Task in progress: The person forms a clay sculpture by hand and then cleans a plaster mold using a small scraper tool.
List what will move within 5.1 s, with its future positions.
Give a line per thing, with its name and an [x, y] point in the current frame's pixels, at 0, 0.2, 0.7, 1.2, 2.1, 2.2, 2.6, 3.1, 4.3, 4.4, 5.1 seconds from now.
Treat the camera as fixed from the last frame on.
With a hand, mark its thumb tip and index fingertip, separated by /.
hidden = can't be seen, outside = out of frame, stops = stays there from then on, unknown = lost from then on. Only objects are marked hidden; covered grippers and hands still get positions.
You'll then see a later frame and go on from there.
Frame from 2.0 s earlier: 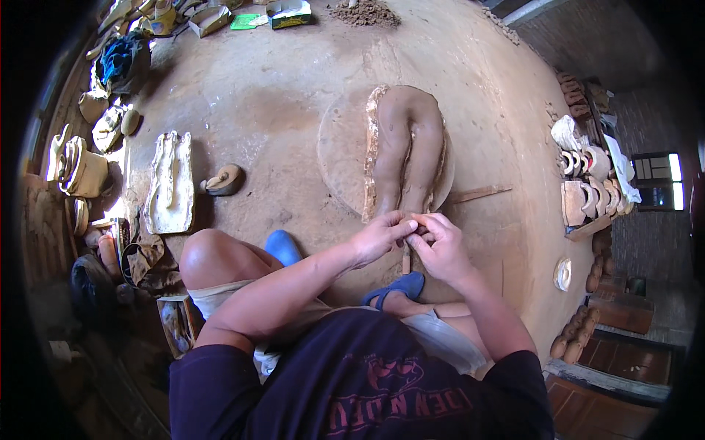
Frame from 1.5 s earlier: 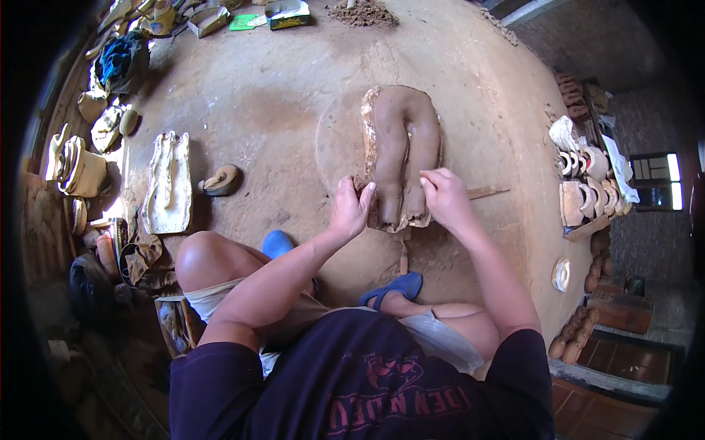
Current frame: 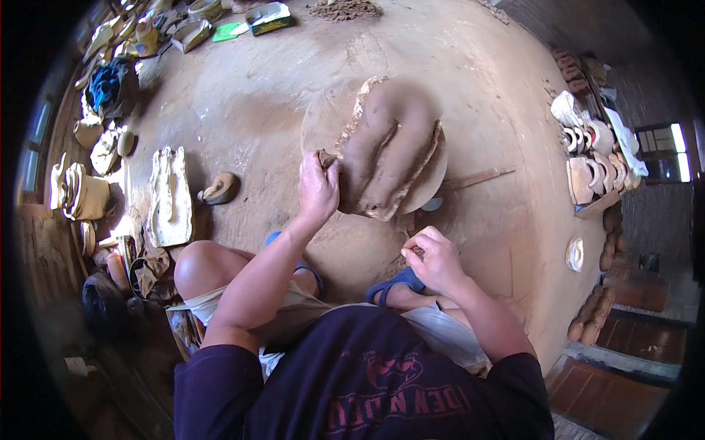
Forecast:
U-shaped brown clay sculpture: [389, 146] [386, 143] [385, 133] [383, 129] [375, 142] [375, 141] [376, 143] [368, 117] [383, 128] [382, 131] [383, 136]
plaster mold half with orange-stained back: [357, 121] [355, 122] [380, 167] [363, 159] [347, 142] [347, 141] [348, 145] [336, 118] [346, 145] [345, 146] [347, 157]
round pottery turntable: [373, 152] [381, 150] [382, 153] [373, 155] [352, 153] [353, 152] [352, 155] [359, 150] [376, 151] stops
left hand: [336, 162]/[324, 155] [400, 216]/[393, 222] [408, 229]/[404, 241] [369, 183]/[361, 183] [364, 175]/[351, 171] [367, 177]/[352, 170] [361, 173]/[344, 164] [356, 154]/[347, 152] [313, 75]/[305, 91] [316, 70]/[311, 91] [328, 72]/[326, 82]
right hand: [407, 250]/[411, 249] [413, 242]/[416, 228] [407, 247]/[407, 231] [416, 212]/[415, 208] [339, 102]/[344, 101] [341, 104]/[347, 103] [349, 115]/[356, 115] [382, 174]/[381, 144] [423, 118]/[414, 128] [420, 112]/[408, 126] [405, 110]/[391, 102]

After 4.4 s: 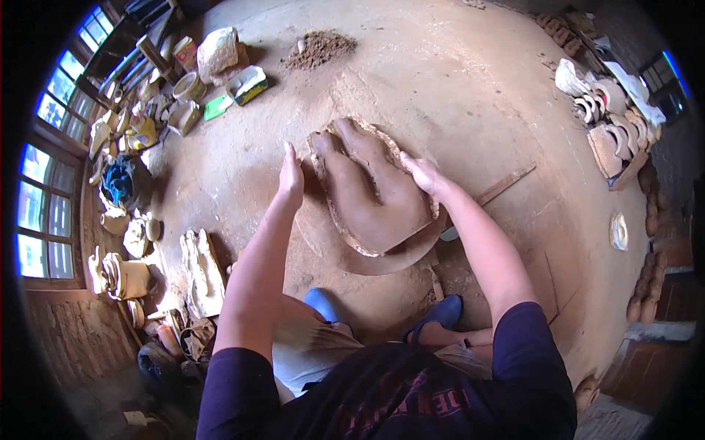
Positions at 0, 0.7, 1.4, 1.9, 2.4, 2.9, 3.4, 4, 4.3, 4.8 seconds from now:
U-shaped brown clay sculpture: [369, 185] [375, 189] [375, 189] [375, 186] [368, 171] [368, 182] [366, 223] [371, 229] [389, 235] [390, 240]
plaster mold half with orange-stained back: [336, 211] [345, 219] [347, 220] [352, 220] [339, 208] [380, 124] [379, 172] [390, 174] [414, 182] [414, 188]
left hand: [288, 143]/[296, 159] [302, 139]/[308, 145] [301, 140]/[305, 146] [290, 136]/[310, 150] [286, 120]/[297, 121] [284, 120]/[303, 109] [352, 165]/[357, 137] [361, 173]/[368, 161] [421, 195]/[420, 176] [416, 205]/[413, 184]
right hand: [403, 153]/[399, 167] [380, 161]/[365, 156] [415, 188]/[398, 184] [444, 175]/[429, 176] [443, 172]/[423, 173] [429, 163]/[415, 174] [423, 173]/[418, 184] [438, 206]/[403, 200] [444, 212]/[408, 201] [445, 214]/[410, 205]

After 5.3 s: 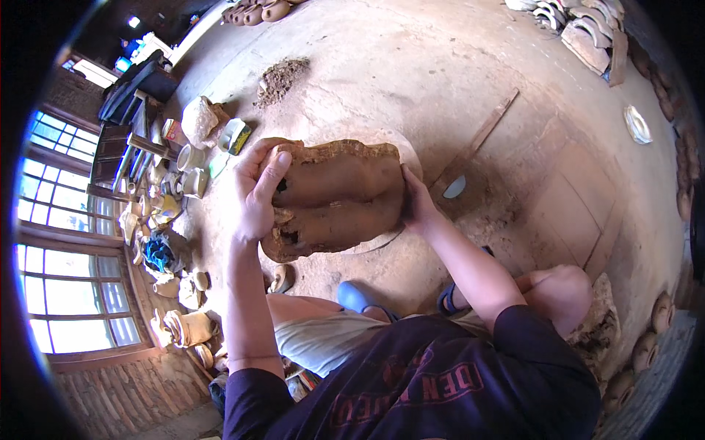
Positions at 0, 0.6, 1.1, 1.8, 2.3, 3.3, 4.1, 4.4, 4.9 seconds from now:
U-shaped brown clay sculpture: [338, 200] [340, 196] [338, 190] [325, 182] [295, 158] [318, 149] [331, 149] stops
plaster mold half with orange-stained back: [338, 152] [335, 146] [331, 141] [288, 134] [247, 133] [278, 133] [300, 155] [294, 158] [295, 159]
left hand: [285, 156]/[293, 147] [281, 147]/[286, 140] [280, 141]/[287, 135] [233, 227]/[262, 186] [222, 171]/[237, 154] [270, 146]/[271, 140] [360, 220]/[336, 195] [354, 221]/[335, 199] [348, 214]/[327, 196]
right hand: [404, 166]/[377, 170] [408, 166]/[385, 168] [408, 155]/[397, 157] [316, 124]/[348, 149] [300, 93]/[306, 126] [318, 185]/[337, 145] [315, 195]/[330, 150] stops

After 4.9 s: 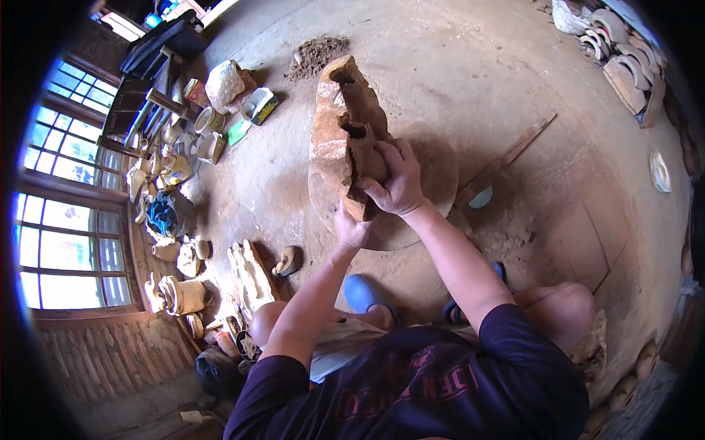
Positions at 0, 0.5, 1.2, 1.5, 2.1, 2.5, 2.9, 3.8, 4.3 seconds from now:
U-shaped brown clay sculpture: [369, 143] [363, 146] [365, 151] [361, 152] [363, 150] [361, 151] [366, 142] [371, 128] [371, 128]
plaster mold half with orange-stained back: [332, 143] [327, 147] [330, 156] [327, 156] [330, 155] [331, 157] [335, 162] [374, 147] [376, 152]
left hand: [376, 210]/[356, 187] [379, 238]/[356, 197] [332, 138]/[350, 135] [331, 142]/[348, 138] [334, 134]/[351, 131] [335, 134]/[352, 131] [336, 136]/[352, 131] [329, 162]/[339, 158] [329, 166]/[342, 156]
right hand: [355, 187]/[376, 142] [370, 133]/[379, 105] [365, 135]/[362, 101] [364, 138]/[363, 99] [364, 138]/[362, 103] [368, 136]/[363, 102] [364, 137]/[359, 102] [435, 164]/[426, 168] [443, 160]/[432, 165]

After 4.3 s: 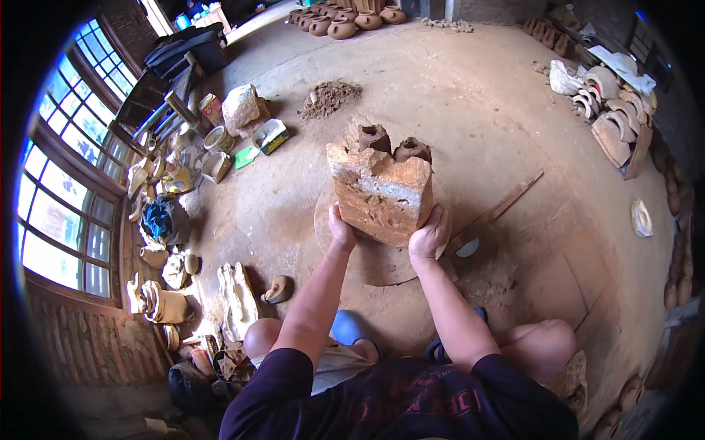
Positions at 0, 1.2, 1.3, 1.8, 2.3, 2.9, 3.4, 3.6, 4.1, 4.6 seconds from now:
plaster mold half with orange-stained back: [380, 196] [290, 336] [277, 334] [244, 270] [270, 265] [266, 273] [266, 275] [267, 274] [271, 272] [268, 268]
left hand: [334, 204]/[346, 196] [257, 338]/[275, 327] [251, 342]/[269, 340] [233, 277]/[229, 268] [261, 270]/[247, 257] [247, 287]/[246, 286] [250, 291]/[247, 291] [254, 292]/[251, 293] [259, 285]/[250, 286] [323, 271]/[319, 233]
right hand: [439, 207]/[429, 212] [298, 267]/[310, 260] [284, 263]/[294, 254] [416, 291]/[418, 287] [475, 307]/[477, 304] [475, 312]/[478, 310] [544, 312]/[551, 310] [550, 321]/[563, 317] [549, 321]/[562, 314] [541, 308]/[551, 302]

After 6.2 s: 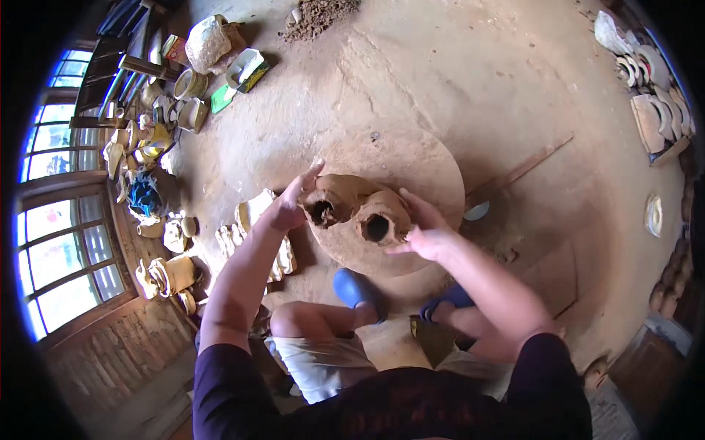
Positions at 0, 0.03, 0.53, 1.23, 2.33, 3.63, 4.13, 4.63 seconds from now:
U-shaped brown clay sculpture: [355, 209] [354, 209] [360, 205] [612, 420] hidden hidden hidden hidden
left hand: [322, 173]/[335, 176] [319, 172]/[333, 176] [325, 178]/[338, 183] [580, 360]/[566, 351] unknown
right hand: [405, 196]/[391, 198] [397, 199]/[383, 201] [390, 190]/[381, 192] [596, 358]/[579, 350] unknown

